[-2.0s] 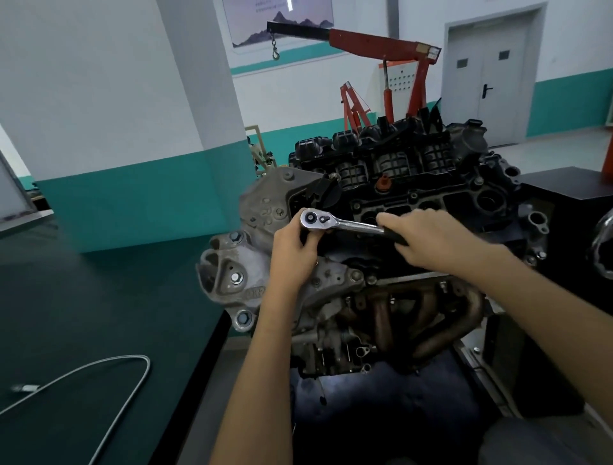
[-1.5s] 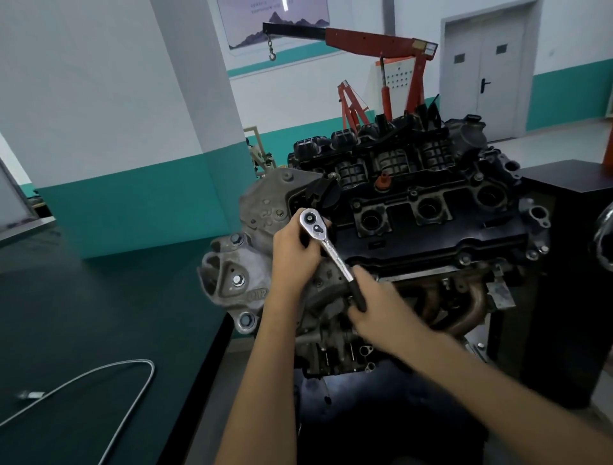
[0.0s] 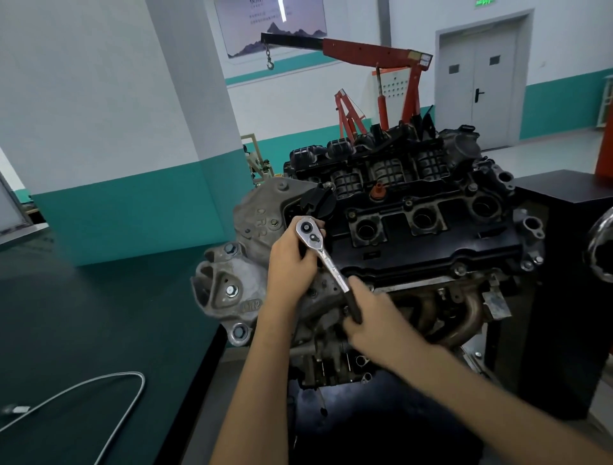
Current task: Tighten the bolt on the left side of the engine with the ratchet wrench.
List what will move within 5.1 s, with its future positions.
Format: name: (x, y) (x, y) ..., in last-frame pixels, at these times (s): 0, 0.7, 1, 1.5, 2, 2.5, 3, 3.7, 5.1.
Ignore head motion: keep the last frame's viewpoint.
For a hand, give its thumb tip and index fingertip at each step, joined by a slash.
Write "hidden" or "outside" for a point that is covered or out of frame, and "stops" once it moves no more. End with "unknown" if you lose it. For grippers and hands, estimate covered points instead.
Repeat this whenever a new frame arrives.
chrome ratchet wrench with black grip: (342, 283) (334, 289) (370, 232) (334, 288) (343, 283) (369, 239) (323, 294) (322, 294) (349, 278)
left hand: (313, 240)/(323, 231) (310, 241)/(322, 236) (312, 231)/(315, 228) (312, 238)/(320, 233) (306, 240)/(314, 243) (313, 235)/(322, 230) (308, 242)/(322, 237) (306, 241)/(317, 240) (304, 241)/(313, 239)
right hand: (344, 317)/(339, 292) (333, 321)/(330, 291) (392, 238)/(374, 219) (335, 321)/(331, 294) (346, 317)/(346, 297) (392, 250)/(374, 232) (319, 327)/(319, 297) (314, 326)/(318, 297) (354, 309)/(354, 291)

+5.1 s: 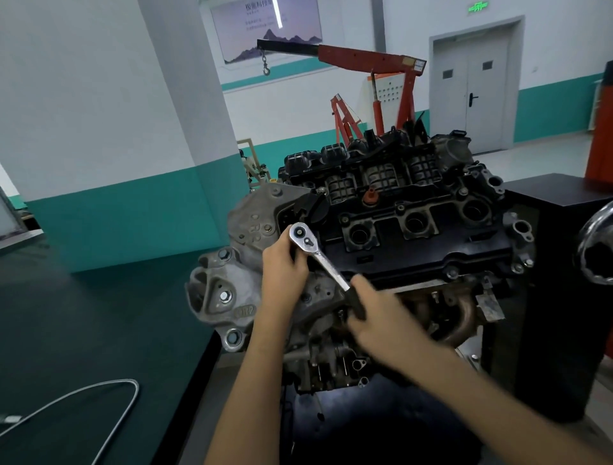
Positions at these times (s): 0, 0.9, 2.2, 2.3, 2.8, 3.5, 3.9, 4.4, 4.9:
chrome ratchet wrench with black grip: (342, 283) (315, 299) (358, 267) (337, 287) (365, 248) (363, 255) (322, 296) (364, 237) (333, 288)
left hand: (297, 246)/(306, 244) (301, 246)/(312, 244) (302, 242)/(309, 241) (301, 245)/(308, 245) (310, 241)/(318, 239) (309, 240)/(316, 234) (303, 244)/(313, 241) (307, 239)/(315, 237) (304, 244)/(315, 235)
right hand: (348, 314)/(346, 296) (308, 333)/(308, 305) (370, 288)/(364, 271) (340, 322)/(341, 306) (382, 259)/(366, 239) (381, 272)/(365, 251) (320, 329)/(321, 304) (384, 242)/(365, 222) (337, 322)/(331, 300)

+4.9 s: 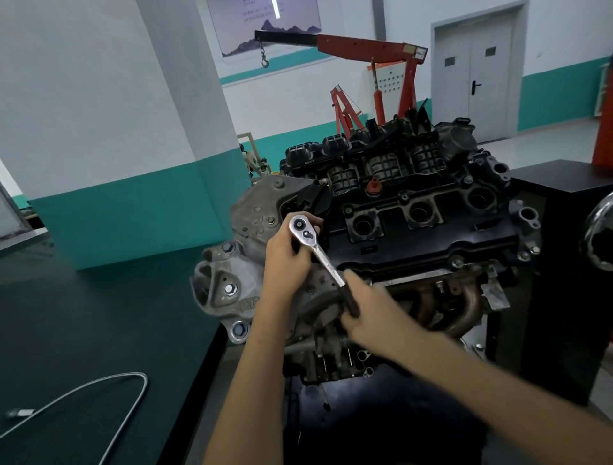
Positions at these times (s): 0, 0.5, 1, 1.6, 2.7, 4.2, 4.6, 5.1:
chrome ratchet wrench with black grip: (338, 278) (337, 282) (368, 226) (353, 269) (356, 265) (360, 248) (342, 274) (336, 284)
left hand: (308, 235)/(319, 226) (306, 238)/(314, 237) (313, 230)/(319, 222) (312, 235)/(320, 226) (305, 236)/(314, 235) (303, 232)/(310, 229) (307, 235)/(316, 225) (304, 240)/(313, 238)
right hand: (342, 313)/(336, 291) (339, 317)/(337, 297) (388, 231)/(369, 211) (362, 297)/(350, 274) (367, 293)/(358, 273) (376, 262)/(367, 243) (350, 306)/(339, 285) (336, 320)/(334, 298)

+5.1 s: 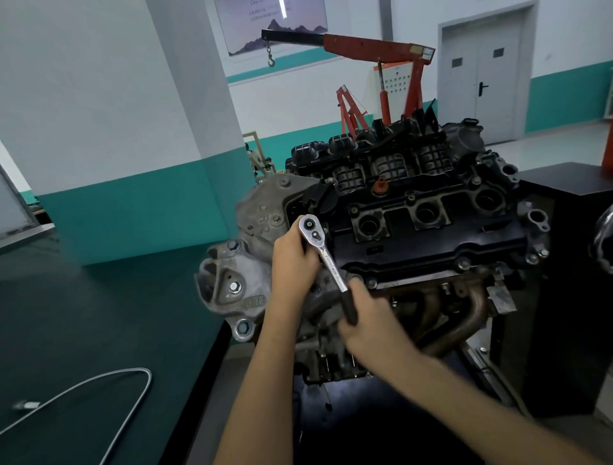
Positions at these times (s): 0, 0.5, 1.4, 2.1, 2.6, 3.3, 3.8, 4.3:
chrome ratchet wrench with black grip: (341, 284) (375, 229) (368, 244) (374, 230) (343, 281) (326, 286) (369, 250) (363, 260)
left hand: (309, 239)/(319, 237) (317, 230)/(322, 222) (310, 231)/(317, 227) (317, 230)/(325, 230) (314, 237)/(325, 228) (313, 235)/(319, 237) (316, 231)/(324, 231) (318, 233)/(329, 227)
right hand: (341, 319)/(339, 298) (394, 237)/(377, 220) (386, 257)/(374, 239) (393, 238)/(379, 222) (347, 315)/(341, 294) (309, 311)/(320, 316) (367, 261)/(377, 263) (364, 283)/(367, 280)

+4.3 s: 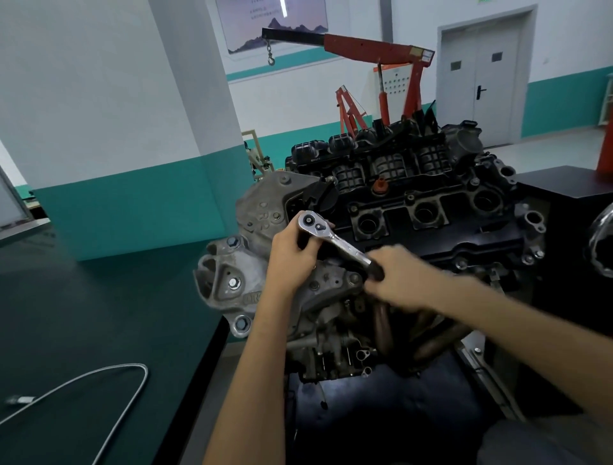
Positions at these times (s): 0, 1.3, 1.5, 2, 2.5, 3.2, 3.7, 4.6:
chrome ratchet wrench with black grip: (362, 258) (322, 285) (350, 270) (335, 283) (372, 227) (376, 234) (321, 287) (336, 282)
right hand: (363, 282)/(366, 278) (313, 311)/(314, 305) (353, 292)/(351, 288) (326, 305)/(327, 302) (381, 233)/(372, 221) (386, 247)/(375, 237) (312, 314)/(310, 299) (331, 312)/(323, 296)

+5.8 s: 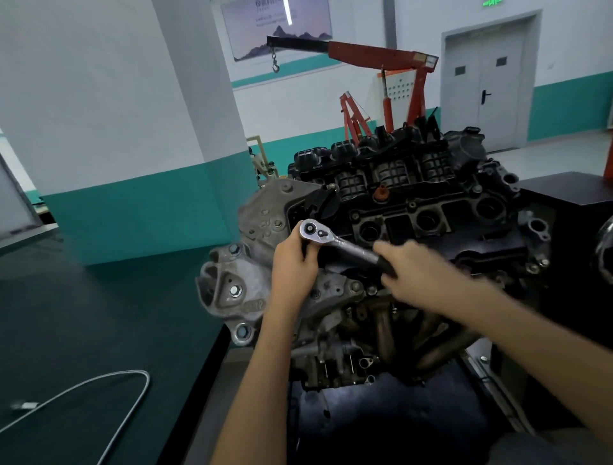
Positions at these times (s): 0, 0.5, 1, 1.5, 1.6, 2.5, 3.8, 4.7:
chrome ratchet wrench with black grip: (369, 256) (363, 262) (330, 292) (372, 242) (362, 268) (332, 293) (374, 237) (357, 276)
right hand: (378, 271)/(376, 259) (374, 284)/(366, 278) (324, 322)/(322, 306) (385, 251)/(376, 239) (368, 291)/(370, 284) (326, 323)/(324, 306) (389, 243)/(378, 234) (360, 299)/(361, 288)

